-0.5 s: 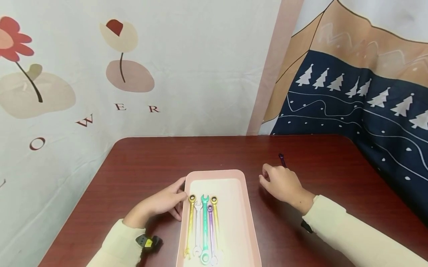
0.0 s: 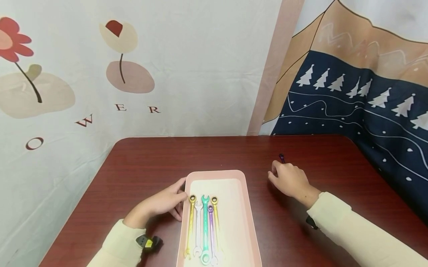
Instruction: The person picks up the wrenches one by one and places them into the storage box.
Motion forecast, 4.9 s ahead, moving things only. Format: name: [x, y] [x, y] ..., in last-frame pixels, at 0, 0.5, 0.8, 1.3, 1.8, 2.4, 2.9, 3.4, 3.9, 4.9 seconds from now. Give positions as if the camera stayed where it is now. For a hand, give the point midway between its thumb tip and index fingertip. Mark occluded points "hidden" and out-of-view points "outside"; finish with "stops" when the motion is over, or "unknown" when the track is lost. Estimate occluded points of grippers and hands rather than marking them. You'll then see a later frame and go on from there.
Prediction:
right hand: [267, 174] [276, 171] [281, 170] [282, 167] [282, 168] [283, 171] [284, 172] stops

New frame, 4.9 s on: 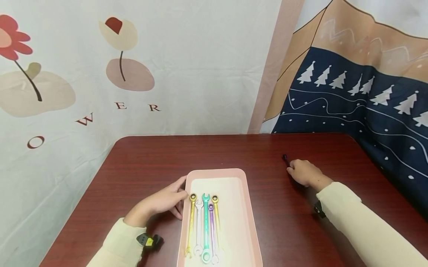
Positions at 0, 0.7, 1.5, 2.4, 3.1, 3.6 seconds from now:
dark purple wrench: [290, 171] [278, 176] [267, 183] [258, 186] [243, 198] [231, 208]
right hand: [285, 173] [272, 177] [260, 185] [249, 181] [235, 194] [221, 202]

